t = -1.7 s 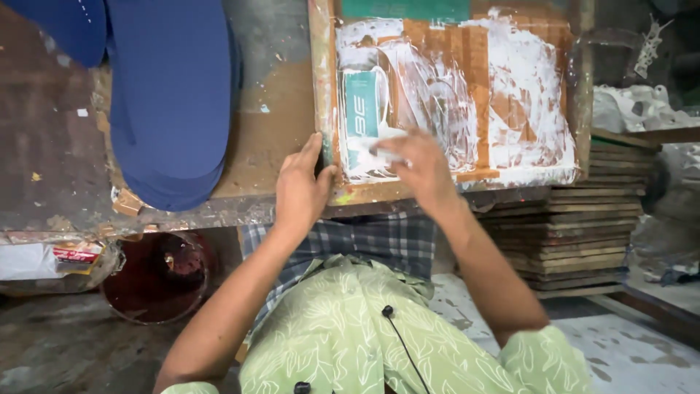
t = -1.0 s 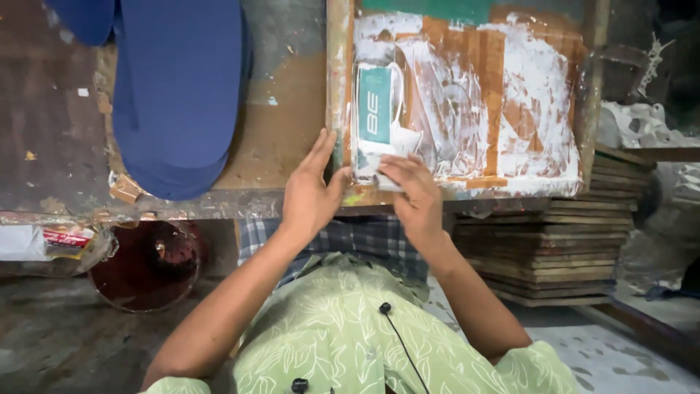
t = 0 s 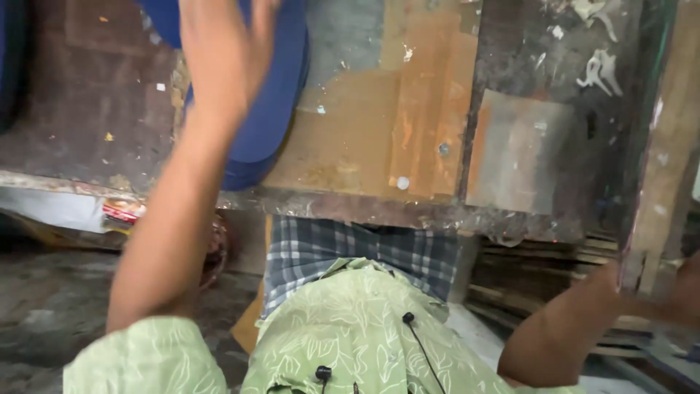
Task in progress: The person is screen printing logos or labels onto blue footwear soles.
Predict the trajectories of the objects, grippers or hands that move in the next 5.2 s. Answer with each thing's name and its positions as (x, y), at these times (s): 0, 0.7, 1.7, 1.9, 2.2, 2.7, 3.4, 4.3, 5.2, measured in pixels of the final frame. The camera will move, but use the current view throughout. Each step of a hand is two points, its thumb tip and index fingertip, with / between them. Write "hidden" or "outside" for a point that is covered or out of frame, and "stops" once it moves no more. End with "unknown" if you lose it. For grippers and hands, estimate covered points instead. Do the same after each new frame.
wooden screen printing frame: (662, 137) (632, 190) (506, 124) (509, 123) (509, 120) (561, 142) (650, 143) (641, 186) (611, 170)
small ink-covered squeegee: (682, 207) outside (433, 184) (436, 114) (420, 181) (579, 190) (687, 202) outside (656, 197)
blue insole: (340, 65) (200, 16) (200, 16) (200, 16) (200, 16) (200, 16) hidden hidden hidden
blue insole: (260, 77) (420, 83) hidden hidden hidden (188, 18) stops
blue insole: hidden (258, 75) (258, 75) (258, 75) (258, 75) (258, 75) (258, 75) (422, 89) (433, 93)
left hand: (264, 5)/outside (452, 181)/(443, 130) (375, 179)/(372, 150) (373, 183)/(373, 155) (374, 183)/(374, 152) (420, 132)/(411, 100) (226, 15)/(198, 1) (459, 198)/(445, 145) (438, 206)/(446, 179)
right hand: (639, 239)/(637, 220) (683, 239)/(659, 216) (436, 190)/(427, 172) (440, 124)/(431, 109) (430, 191)/(414, 174) (584, 220)/(600, 200) (687, 247)/(667, 262) outside (659, 226)/(679, 207)

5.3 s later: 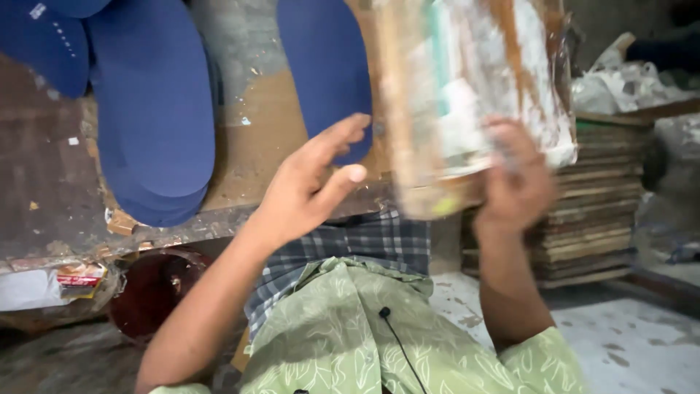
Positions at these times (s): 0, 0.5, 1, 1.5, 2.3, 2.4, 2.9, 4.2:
wooden screen printing frame: (472, 88) (427, 82) (430, 77) (422, 69) (589, 60) (595, 55) (559, 90) (431, 79)
small ink-covered squeegee: (487, 137) (393, 130) (365, 110) (355, 175) (643, 117) (640, 114) (620, 91) (372, 184)
blue insole: (326, 71) hidden hidden hidden (333, 65) (266, 57) (43, 44) (43, 44)
blue insole: (155, 96) (155, 96) (155, 96) (155, 96) (155, 96) (155, 96) (192, 101) hidden
left hand: (360, 173)/(357, 124) (326, 162)/(299, 137) (322, 177)/(303, 142) (320, 174)/(299, 139) (296, 90)/(290, 82) (211, 64)/(214, 63) (254, 181)/(247, 149) (322, 163)/(303, 136)
right hand: (498, 159)/(501, 130) (405, 142)/(387, 121) (376, 121)/(366, 107) (370, 177)/(348, 160) (635, 180)/(626, 192) (638, 176)/(629, 187) (627, 156)/(619, 162) (384, 189)/(366, 172)

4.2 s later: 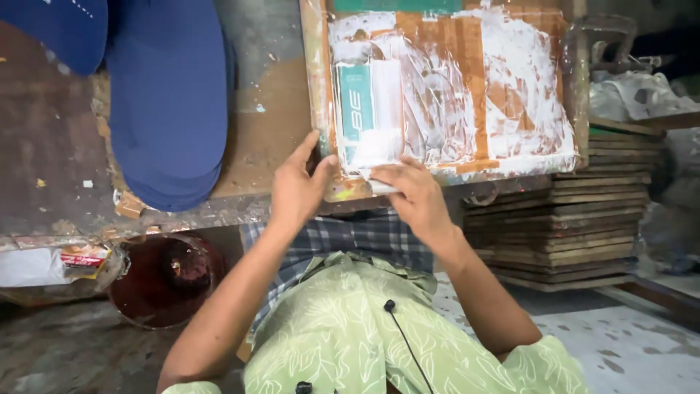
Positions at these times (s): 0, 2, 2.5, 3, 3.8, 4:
wooden screen printing frame: (446, 79) (580, 92) (565, 106) (591, 143) (440, 75) (443, 76)
small ink-covered squeegee: (382, 183) (647, 136) (642, 116) (670, 138) (383, 161) (370, 89)
blue insole: (170, 77) (170, 77) (271, 92) (355, 77) hidden hidden
right hand: (394, 188)/(376, 171) (633, 190)/(623, 182) (653, 162)/(646, 164) (672, 191)/(651, 169) (388, 168)/(379, 150) (378, 103)/(368, 85)

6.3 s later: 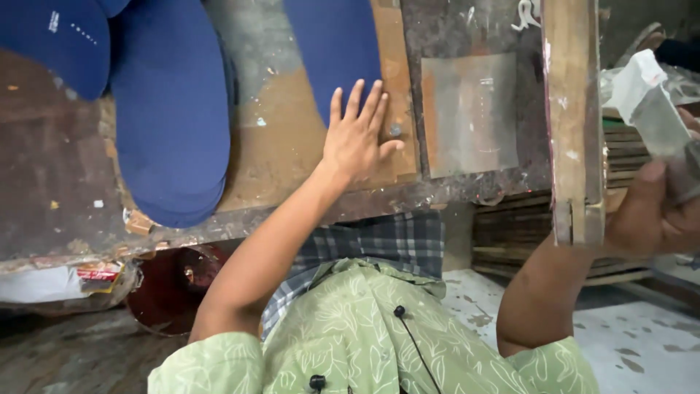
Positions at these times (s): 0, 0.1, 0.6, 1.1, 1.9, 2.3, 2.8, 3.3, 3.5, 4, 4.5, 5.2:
wooden screen printing frame: (574, 115) (578, 120) (483, 91) (441, 76) (442, 67) (547, 85) (593, 75) (560, 108) (573, 118) (535, 108) (443, 74) (437, 72)
small ink-covered squeegee: (658, 118) (660, 121) (493, 145) (383, 147) (393, 163) (623, 122) (633, 117) (642, 113) (660, 120) (591, 119) (383, 170) (371, 175)
blue insole: (337, 53) (344, 57) (317, 58) (317, 58) (317, 58) (343, 69) (69, 52) stops
blue insole: (172, 93) (172, 93) (172, 93) (172, 93) (172, 93) (172, 93) (172, 93) (286, 96) (332, 54) (351, 72) hidden hidden
left hand: (400, 149)/(381, 99) (406, 156)/(389, 102) (384, 176)/(373, 115) (327, 168)/(311, 136) (337, 163)/(324, 123) (322, 87)/(312, 91) unknown
right hand: (672, 151)/(659, 132) (636, 154)/(612, 139) (499, 152)/(504, 125) (391, 155)/(380, 138) (402, 169)/(386, 150) (629, 171)/(653, 147) (648, 174)/(632, 199) (661, 158)/(674, 127) (662, 160)/(664, 127) (590, 159)/(600, 133) (392, 178)/(379, 162) (384, 180)/(366, 164)

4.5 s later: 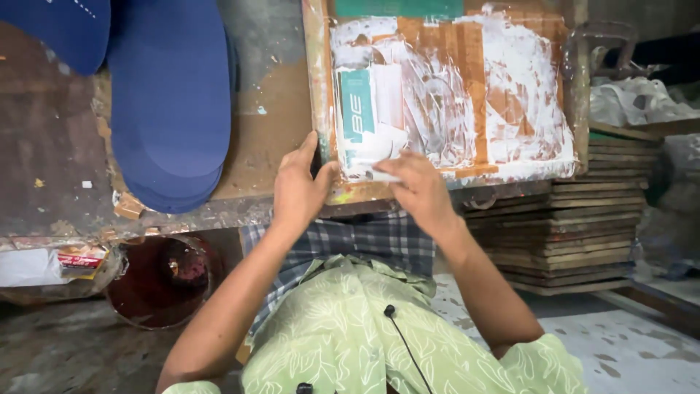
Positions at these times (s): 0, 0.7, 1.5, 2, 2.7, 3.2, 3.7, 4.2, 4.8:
wooden screen printing frame: (446, 81) (442, 79) (582, 85) (569, 108) (581, 135) (457, 88) (445, 80) (449, 77) (472, 81)
small ink-covered squeegee: (383, 173) (371, 178) (645, 140) (631, 121) (663, 135) (430, 118) (400, 183) (376, 76) (449, 162)
blue insole: hidden hidden (317, 34) (75, 35) stops
blue insole: (172, 77) (172, 77) (172, 77) (206, 95) (358, 67) (85, 33) stops
left hand: (333, 166)/(310, 133) (332, 171)/(316, 136) (269, 28)/(268, 46) (267, 175)/(246, 147) (413, 190)/(403, 131) (344, 151)/(331, 129) (335, 163)/(312, 133) (334, 169)/(318, 136) (367, 168)/(365, 126)
right hand: (391, 181)/(380, 165) (384, 183)/(367, 166) (651, 193)/(642, 201) (639, 169)/(621, 166) (670, 173)/(656, 147) (438, 134)/(434, 106) (407, 188)/(395, 171) (378, 91)/(370, 79) (456, 172)/(454, 149)

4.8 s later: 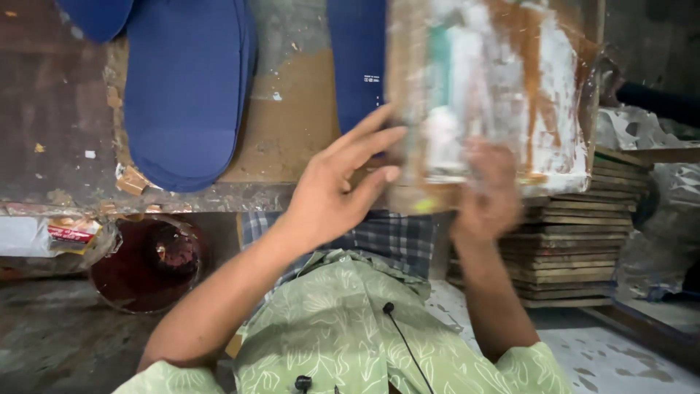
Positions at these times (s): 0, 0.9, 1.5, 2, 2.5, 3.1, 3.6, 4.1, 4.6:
wooden screen printing frame: (494, 88) (560, 112) (604, 129) (607, 148) (481, 84) (478, 82) (481, 78) (571, 95) (612, 91)
small ink-covered squeegee: (465, 166) (586, 153) (686, 142) (686, 149) (408, 164) (399, 80) (419, 167) (639, 144) (656, 141)
blue insole: (184, 79) (184, 79) (366, 49) (396, 75) hidden hidden (345, 49) (377, 60) (80, 33)
left hand: (385, 166)/(387, 124) (224, 90)/(159, 49) (410, 154)/(397, 105) (415, 213)/(413, 159) (361, 148)/(343, 121) (351, 164)/(339, 127) (374, 165)/(367, 125) (348, 82)/(340, 70) (217, 117)/(150, 71)

